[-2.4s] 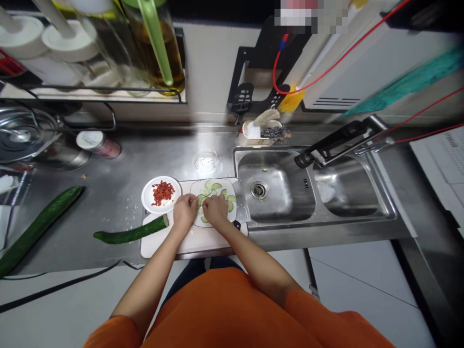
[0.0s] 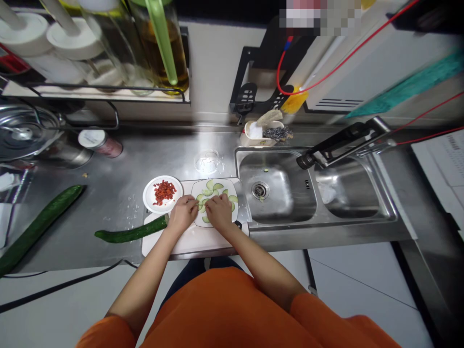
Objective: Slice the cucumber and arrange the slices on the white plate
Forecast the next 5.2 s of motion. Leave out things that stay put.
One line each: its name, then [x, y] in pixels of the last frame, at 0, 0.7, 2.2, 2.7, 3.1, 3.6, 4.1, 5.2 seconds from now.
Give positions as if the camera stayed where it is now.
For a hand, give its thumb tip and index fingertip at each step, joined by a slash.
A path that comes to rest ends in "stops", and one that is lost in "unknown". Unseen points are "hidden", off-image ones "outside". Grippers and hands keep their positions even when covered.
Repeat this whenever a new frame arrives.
left hand: [196, 206]/[199, 203] [196, 206]/[200, 204] [158, 204]/[157, 203] [156, 206]/[155, 205] [158, 205]/[157, 206] [199, 207]/[200, 207] [200, 207]/[201, 205] [159, 203]/[157, 202]
right hand: [207, 206]/[206, 207] [204, 214]/[205, 216] [222, 226]/[220, 228] [220, 225]/[219, 228] [218, 225]/[217, 227] [213, 219]/[212, 221] stops

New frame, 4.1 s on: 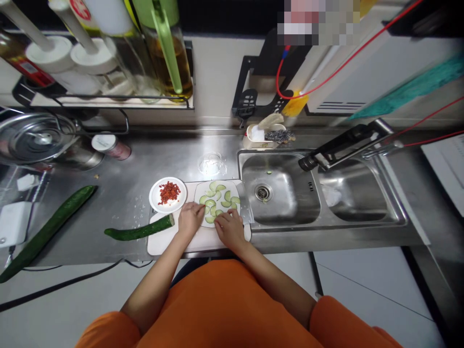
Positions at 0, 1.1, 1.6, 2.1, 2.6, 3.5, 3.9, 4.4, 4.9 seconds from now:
left hand: [203, 208]/[204, 206] [164, 203]/[162, 202] [198, 198]/[200, 198] [213, 193]/[214, 196] [212, 192]/[214, 192] [211, 194]/[211, 193] [216, 197]/[216, 197] [212, 200]/[212, 197] [205, 210]/[204, 207]
right hand: [216, 221]/[216, 223] [214, 221]/[213, 223] [217, 200]/[215, 199] [218, 192]/[217, 194] [217, 191]/[218, 194] [219, 194]/[218, 193] [219, 196]/[219, 196] [238, 198]/[236, 198] [233, 202]/[232, 203]

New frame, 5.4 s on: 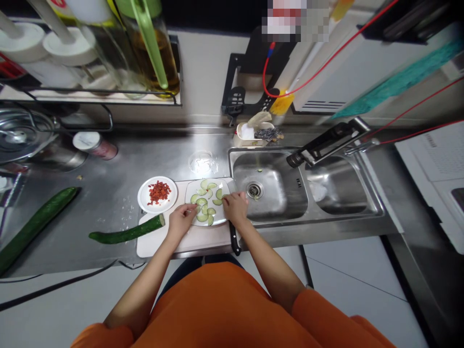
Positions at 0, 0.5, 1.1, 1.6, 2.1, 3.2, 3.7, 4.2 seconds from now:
left hand: [196, 209]/[195, 206] [177, 207]/[177, 205] [167, 197]/[165, 198] [160, 201]/[160, 203] [195, 214]/[195, 215] [199, 220]/[198, 223] [202, 218]/[204, 215] [205, 216]/[207, 215]
right hand: [224, 198]/[223, 199] [230, 198]/[228, 199] [208, 213]/[208, 215] [207, 214]/[206, 217] [203, 213]/[199, 210] [213, 217]/[213, 217] [210, 215]/[209, 215] [210, 215]/[209, 215]

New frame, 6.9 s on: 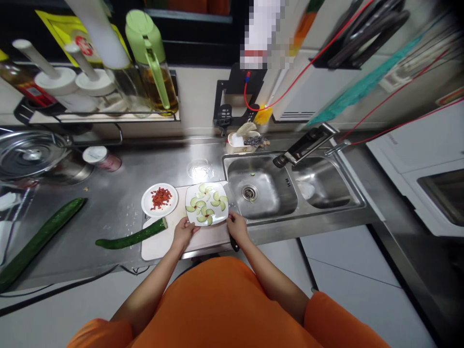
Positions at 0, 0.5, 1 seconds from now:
right hand: [229, 219]/[224, 215] [227, 214]/[225, 209] [218, 210]/[219, 203]

